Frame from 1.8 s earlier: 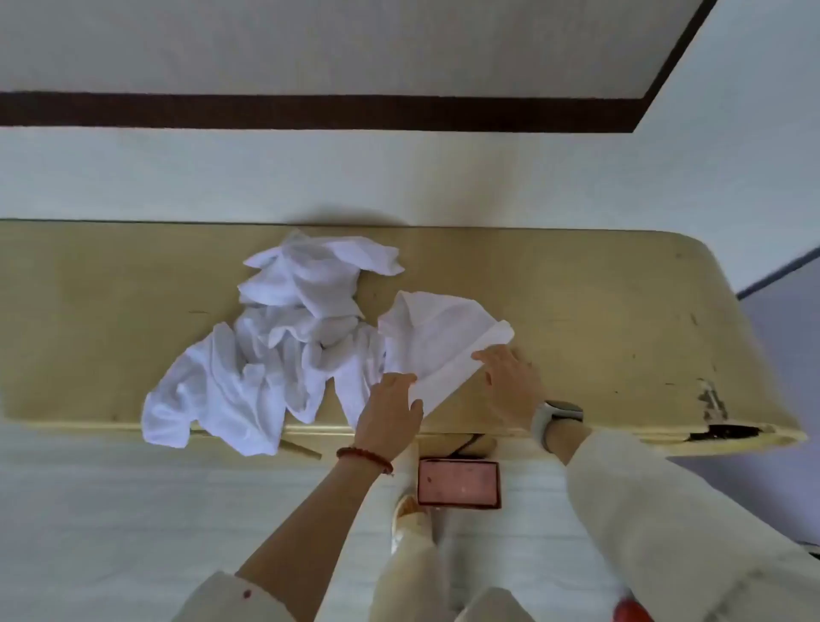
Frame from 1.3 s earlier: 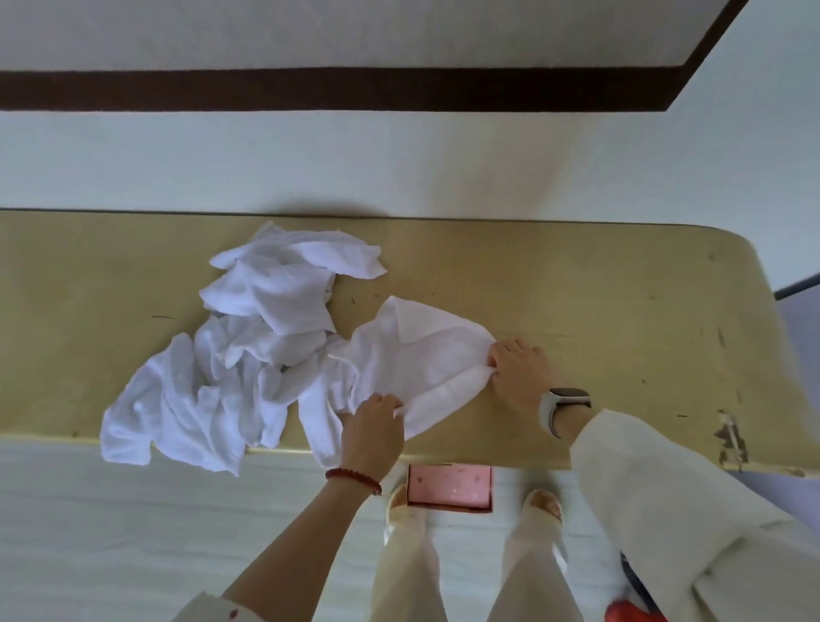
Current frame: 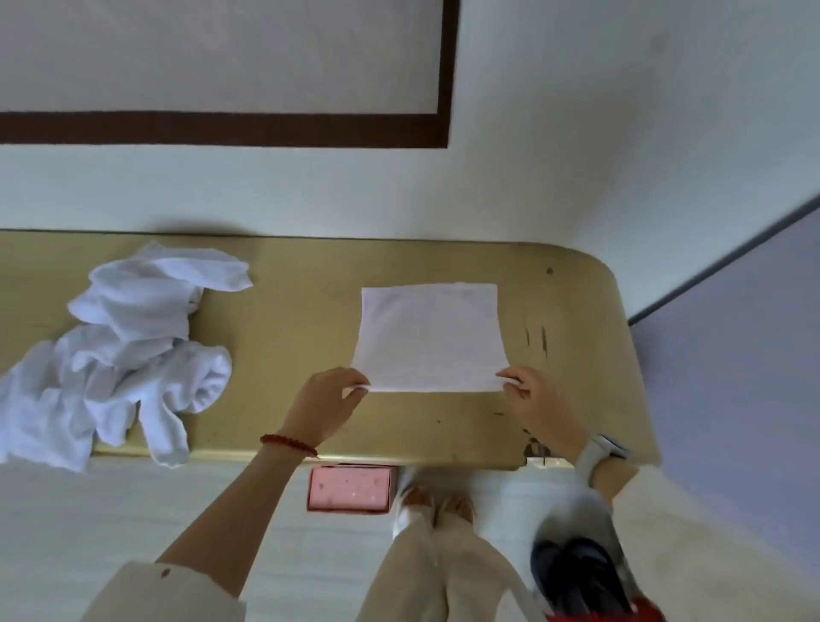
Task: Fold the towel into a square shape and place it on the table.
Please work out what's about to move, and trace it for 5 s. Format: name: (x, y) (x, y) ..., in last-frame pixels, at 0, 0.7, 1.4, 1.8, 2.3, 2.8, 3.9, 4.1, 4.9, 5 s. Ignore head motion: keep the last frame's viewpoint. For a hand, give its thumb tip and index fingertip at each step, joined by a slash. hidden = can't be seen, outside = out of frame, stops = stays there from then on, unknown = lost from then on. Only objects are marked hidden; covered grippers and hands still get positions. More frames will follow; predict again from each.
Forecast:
small white towel: (429, 339) (432, 362) (432, 360) (431, 359) (424, 353) (431, 362) (385, 369) stops
left hand: (359, 389)/(365, 385) (359, 335)/(367, 330) (364, 325)/(369, 321) (362, 325)/(368, 323) (365, 330)/(368, 313) (409, 358)/(405, 333) (372, 366)/(364, 344) stops
right hand: (507, 382)/(495, 375) (504, 328)/(499, 326) (496, 321)/(492, 318) (498, 322)/(495, 323) (461, 343)/(456, 321) (458, 352)/(465, 328) (399, 307)/(393, 306) (388, 290)/(389, 296) (402, 300)/(396, 305) (397, 298)/(389, 299)

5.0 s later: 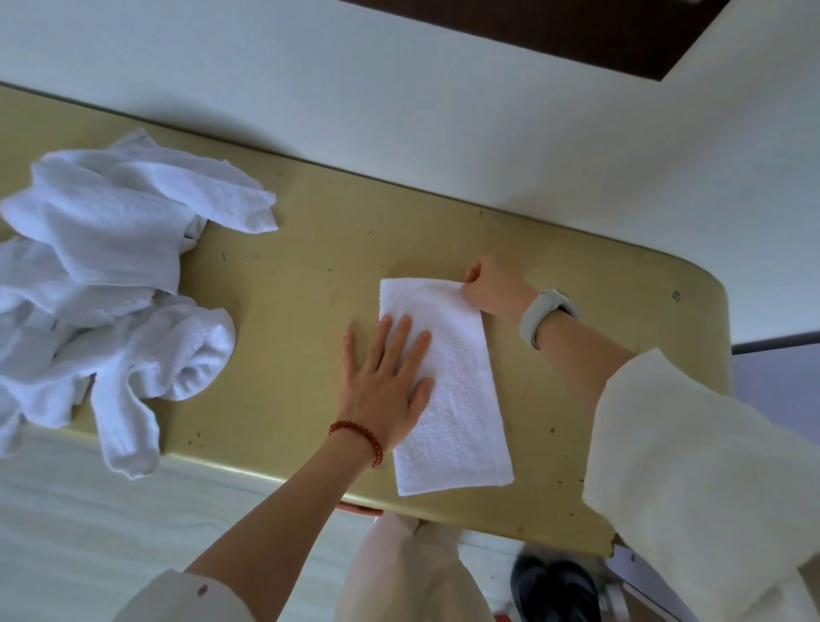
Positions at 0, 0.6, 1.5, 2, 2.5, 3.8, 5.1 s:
small white towel: (443, 385) (447, 372) (452, 362) (448, 372) (451, 372) (424, 360) (423, 366)
left hand: (424, 378)/(417, 337) (418, 277)/(415, 257) (403, 346)/(409, 338) (404, 409)/(406, 410) (405, 406)/(400, 410) (429, 384)/(421, 352) (410, 383)/(395, 346)
right hand: (476, 287)/(467, 288) (480, 272)/(485, 270) (511, 325)/(497, 321) (494, 416)/(487, 411) (503, 425)/(489, 395) (478, 393)/(475, 362) (451, 376)/(446, 343)

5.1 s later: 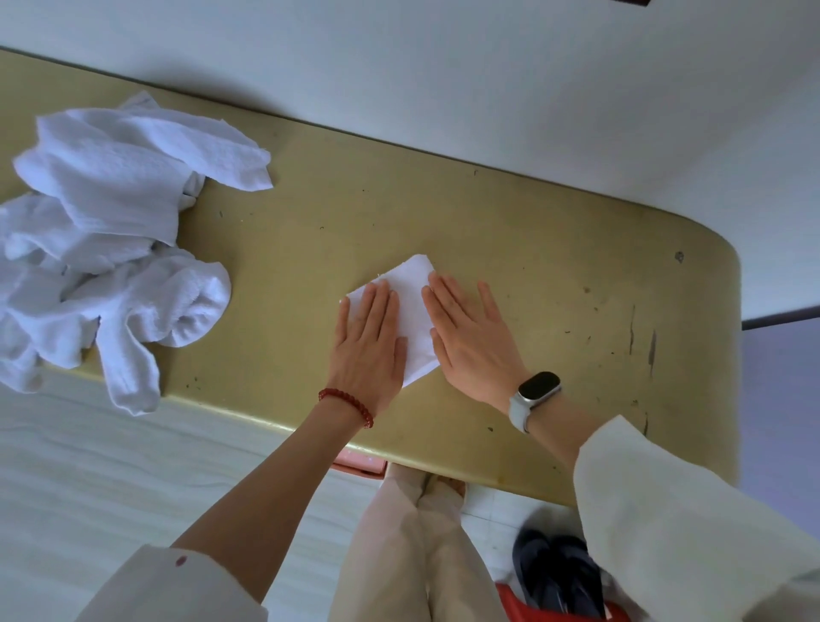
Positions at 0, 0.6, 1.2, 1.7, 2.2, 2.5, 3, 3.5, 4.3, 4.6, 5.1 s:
small white towel: (410, 321) (402, 323) (381, 326) (370, 329) (323, 376) outside hidden hidden hidden hidden hidden
left hand: (396, 335)/(384, 302) (397, 348)/(389, 308) (344, 350)/(333, 322) (341, 350)/(334, 327) (291, 386)/(271, 359) (98, 612)/(103, 585) unknown
right hand: (436, 329)/(434, 300) (418, 309)/(407, 274) (433, 292)/(430, 292) (412, 304)/(420, 310) (336, 332)/(341, 344) (135, 543)/(86, 580) unknown

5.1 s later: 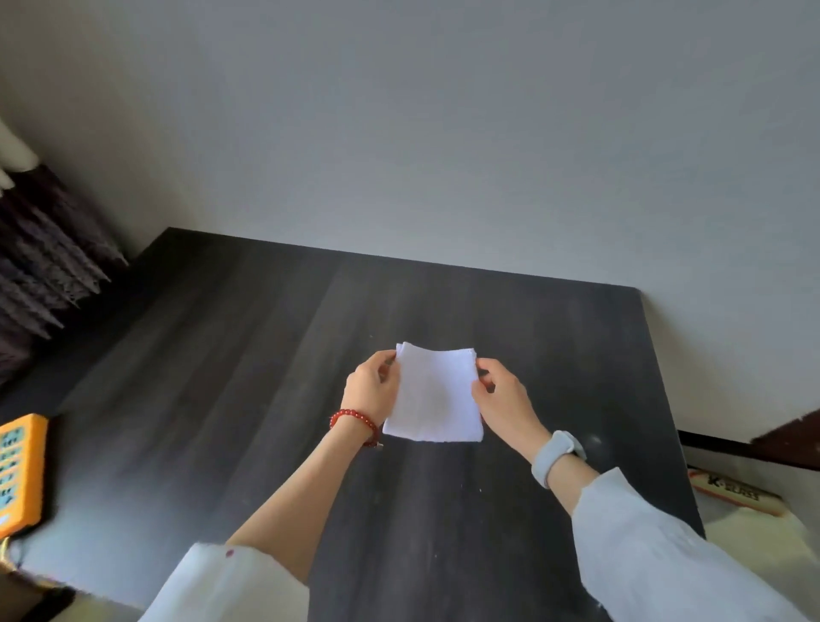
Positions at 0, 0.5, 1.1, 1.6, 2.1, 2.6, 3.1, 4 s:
small white towel: (434, 394) (432, 300) (452, 286) (455, 280) hidden hidden hidden hidden
left hand: (395, 363)/(401, 354) (409, 286)/(413, 285) (442, 295)/(443, 278) (460, 295)/(462, 280) outside unknown
right hand: (474, 378)/(468, 363) (464, 299)/(465, 293) (478, 298)/(483, 278) (523, 313)/(520, 308) outside unknown

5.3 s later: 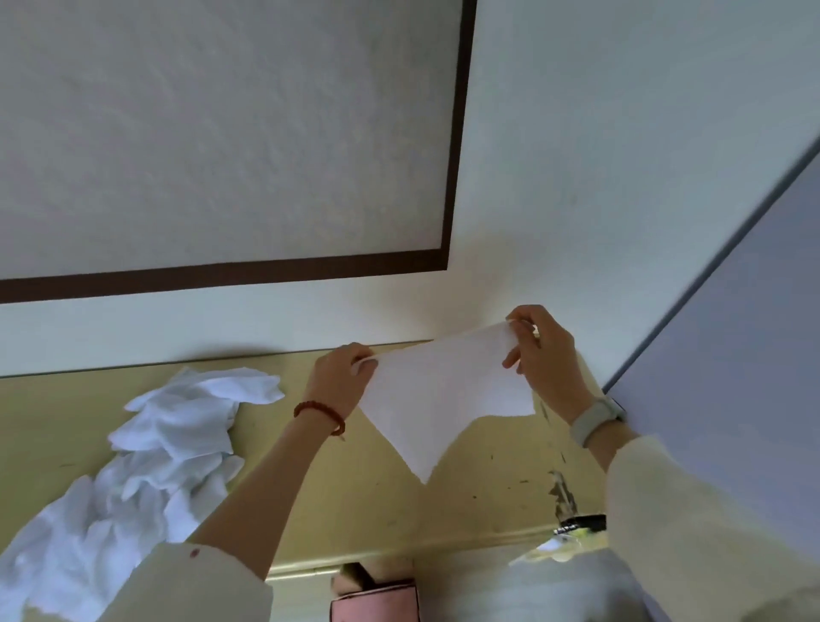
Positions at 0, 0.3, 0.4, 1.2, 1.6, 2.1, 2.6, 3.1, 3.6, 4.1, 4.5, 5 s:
small white towel: (438, 391) (427, 335) (429, 350) (418, 471) (419, 457) (419, 455) (416, 456) (418, 452) (418, 456) (415, 458) (393, 456) (389, 460)
left hand: (371, 357)/(372, 357) (337, 312)/(344, 306) (339, 351)/(345, 345) (346, 459)/(351, 456) (348, 434)/(352, 430) (354, 430)/(356, 424) (391, 436)/(391, 440) (389, 426)/(394, 429) (406, 468)/(397, 442) (378, 469)/(380, 466) (382, 467)/(376, 451) (380, 481)/(370, 455)
right hand: (518, 321)/(508, 323) (533, 300)/(521, 297) (526, 339)/(515, 335) (496, 456)/(491, 454) (484, 427)/(480, 425) (480, 424)/(477, 421) (440, 429)/(440, 437) (442, 418)/(438, 425) (436, 468)/(430, 446) (461, 470)/(459, 472) (418, 439)/(414, 445) (383, 392)/(380, 397)

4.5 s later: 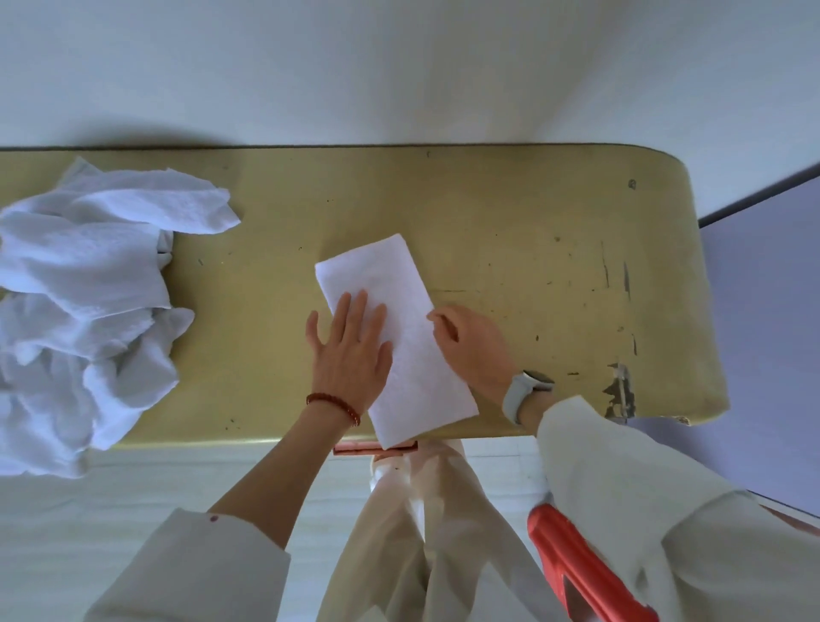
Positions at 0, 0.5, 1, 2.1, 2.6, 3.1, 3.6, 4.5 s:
small white towel: (397, 340) (397, 340) (397, 342) (404, 299) (408, 302) (410, 316) (410, 325) (409, 325)
left hand: (382, 342)/(375, 316) (379, 358)/(367, 320) (373, 347)/(364, 321) (368, 217)/(358, 215) (369, 316)/(372, 314) (368, 354)/(373, 355) (376, 365)/(376, 365) (377, 368)/(378, 362)
right hand: (436, 315)/(429, 318) (388, 232)/(383, 237) (395, 245)/(406, 257) (429, 209)/(432, 205) (454, 314)/(453, 308) (452, 355)/(450, 351) (463, 360)/(459, 356) (462, 364)/(458, 358)

